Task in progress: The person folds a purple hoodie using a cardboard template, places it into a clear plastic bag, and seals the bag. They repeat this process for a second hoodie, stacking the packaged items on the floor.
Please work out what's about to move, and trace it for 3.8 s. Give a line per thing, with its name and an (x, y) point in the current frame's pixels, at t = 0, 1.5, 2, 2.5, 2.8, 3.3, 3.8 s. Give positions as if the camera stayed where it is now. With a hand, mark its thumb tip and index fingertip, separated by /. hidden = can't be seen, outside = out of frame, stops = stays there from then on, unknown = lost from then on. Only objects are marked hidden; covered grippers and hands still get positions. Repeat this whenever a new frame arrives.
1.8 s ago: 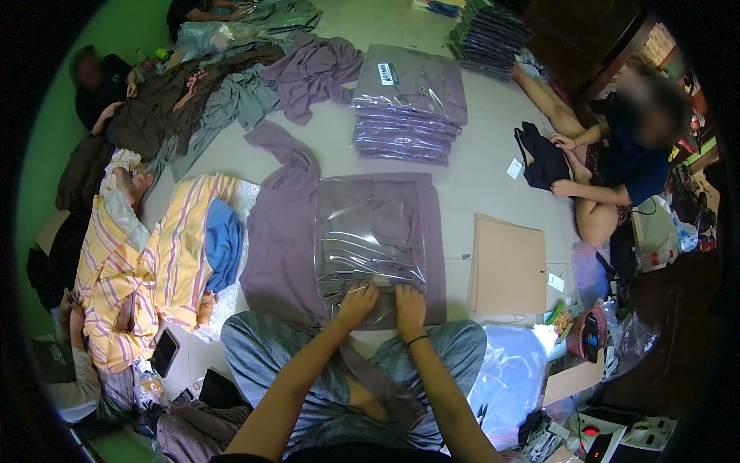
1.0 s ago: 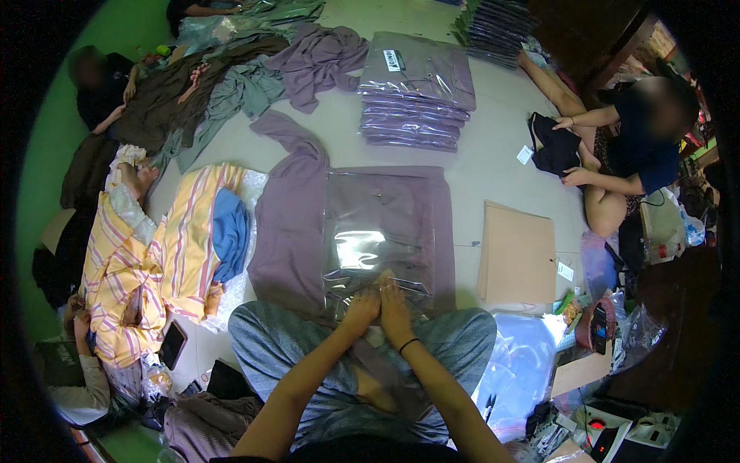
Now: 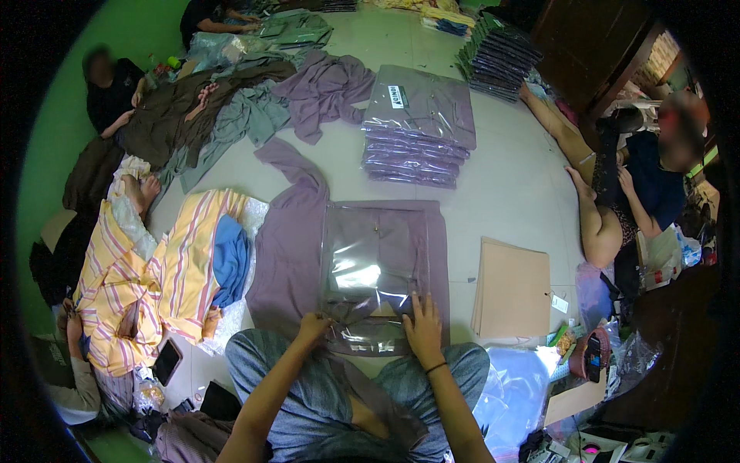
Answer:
folded purple garment in clear plastic bag: (376, 270) (379, 253) (381, 252) (379, 258) stops
left hand: (331, 321)/(324, 320) (323, 311)/(324, 315) (324, 312)/(326, 315) (319, 313)/(318, 317) (314, 312)/(316, 314) (314, 316)/(318, 316) (308, 310)/(309, 311)
right hand: (404, 319)/(413, 297) (328, 317)/(328, 314) (325, 319)/(328, 316) (325, 323)/(327, 320) (318, 319)/(322, 316) (320, 322)/(320, 319) (536, 352)/(537, 351)

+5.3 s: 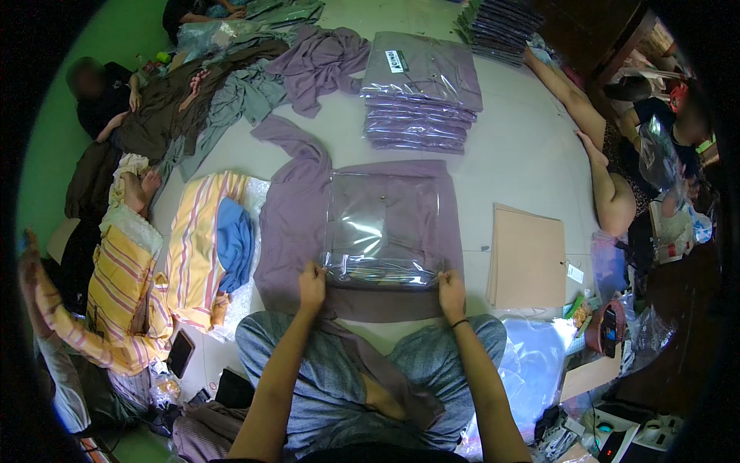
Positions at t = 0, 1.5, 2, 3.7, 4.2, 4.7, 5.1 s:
folded purple garment in clear plastic bag: (383, 230) (382, 230) (381, 229) (379, 262) (376, 261) (380, 263) (401, 283)
left hand: (323, 268)/(318, 272) (360, 286)/(333, 255) (351, 286)/(332, 253) (374, 270)/(372, 248) (354, 252)/(349, 228) (335, 290)/(333, 292) (287, 283)/(284, 269)
right hand: (441, 273)/(444, 279) (398, 288)/(400, 254) (419, 285)/(433, 256) (382, 275)/(394, 250) (388, 255)/(398, 232) (374, 324)/(372, 298) (429, 278)/(428, 261)

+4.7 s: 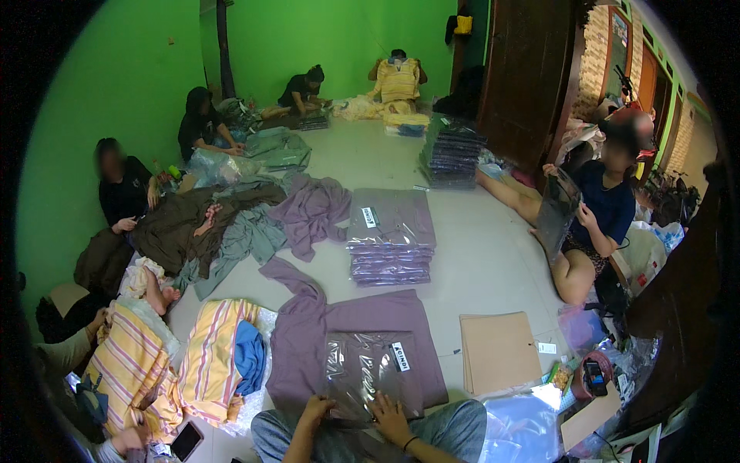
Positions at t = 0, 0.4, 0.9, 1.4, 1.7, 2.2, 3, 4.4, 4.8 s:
folded purple garment in clear plastic bag: (371, 374) (385, 374) (402, 160) (387, 215) stops
purple long-sleeved garment: (335, 322) (335, 322) (335, 322) (335, 322) (335, 322) (335, 322) (335, 322) (388, 355) (380, 354)
brown cardboard sheet: (499, 352) (499, 352) (499, 352) (499, 352) (499, 352) (499, 352) (499, 351) (319, 364) (312, 363)
left hand: (335, 398)/(333, 401) (300, 384)/(295, 375) (286, 417)/(265, 411) (287, 422)/(267, 414) (286, 424)/(266, 415) (278, 422)/(263, 414) (272, 418)/(257, 409) (287, 394)/(286, 399) (285, 395)/(285, 399)
right hand: (371, 424)/(367, 402) (405, 370)/(403, 359) (429, 178)/(426, 166) (394, 249)/(381, 237) (400, 246)/(388, 231) (455, 363)/(466, 342) (463, 381)/(475, 373) (316, 398)/(308, 386) (321, 404)/(308, 391)

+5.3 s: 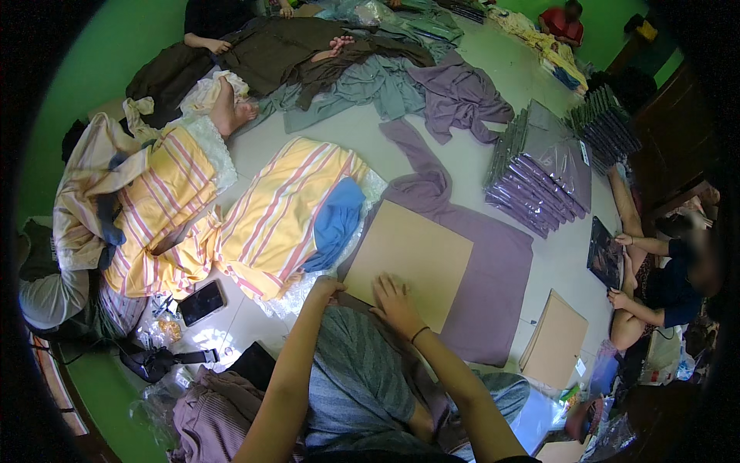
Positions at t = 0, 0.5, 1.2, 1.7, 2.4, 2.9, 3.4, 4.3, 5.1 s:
purple long-sleeved garment: (471, 286) (468, 286) (470, 282) (476, 282) (465, 283) (456, 297) (457, 297) (460, 295) (436, 285)
left hand: (348, 285)/(341, 286) (348, 291)/(336, 268) (375, 299)/(391, 256) (372, 294)/(391, 255) (361, 286)/(366, 274) (346, 281)/(350, 275) (349, 280)/(361, 272) (349, 272)/(357, 262) (353, 263)/(350, 257)
right hand: (376, 309)/(378, 280) (382, 316)/(375, 280) (429, 431)/(435, 423) (442, 443)/(428, 439) (486, 350)/(486, 341) (506, 357)/(510, 350) (490, 359)/(501, 346) (473, 286)/(477, 278) (509, 267)/(510, 261)

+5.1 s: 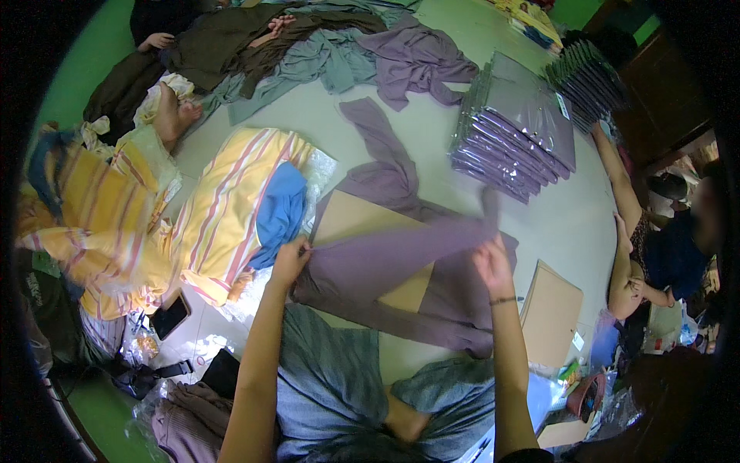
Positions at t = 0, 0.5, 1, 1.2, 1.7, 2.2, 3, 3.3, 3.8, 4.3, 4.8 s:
purple long-sleeved garment: (405, 267) (412, 276) (411, 275) (410, 275) (408, 277) (406, 274) (408, 277) (410, 280) (410, 282) (407, 281) (403, 280)
left hand: (310, 253)/(306, 248) (312, 259)/(314, 250) (310, 261)/(312, 252) (304, 262)/(303, 249) (299, 257)/(296, 251) (300, 283)/(286, 268) (309, 258)/(307, 255) (307, 258)/(306, 256) (306, 257)/(303, 254) (383, 268)/(376, 230) (381, 270)/(377, 231)
right hand: (485, 241)/(486, 233) (473, 321)/(479, 321) (472, 322)/(482, 323) (470, 321)/(483, 321) (487, 324)/(494, 318) (458, 341)/(468, 319) (330, 261)/(320, 249) (328, 259)/(320, 252) (336, 265)/(322, 252) (411, 189)/(431, 182) (398, 179)/(398, 177)

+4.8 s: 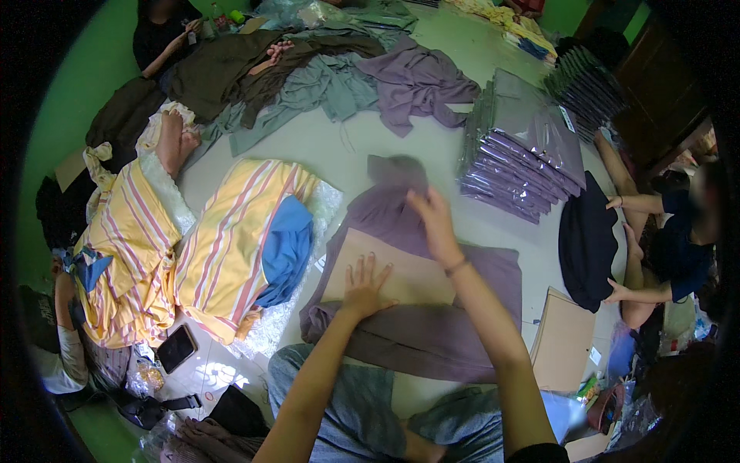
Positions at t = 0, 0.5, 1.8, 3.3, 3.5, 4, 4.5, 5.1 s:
purple long-sleeved garment: (416, 314) (426, 316) (439, 319) (435, 322) (431, 320) stops
left hand: (393, 302)/(387, 263) (383, 279)/(371, 270) (323, 284)/(331, 279) (380, 317)/(367, 278) (381, 316)/(370, 280) unknown
right hand: (407, 209)/(406, 208) (480, 270)/(473, 253) (527, 314)/(522, 304) (505, 320)/(506, 315) (471, 298)/(476, 291) (533, 375)/(534, 374) (470, 391)/(474, 369) (419, 418)/(425, 410)

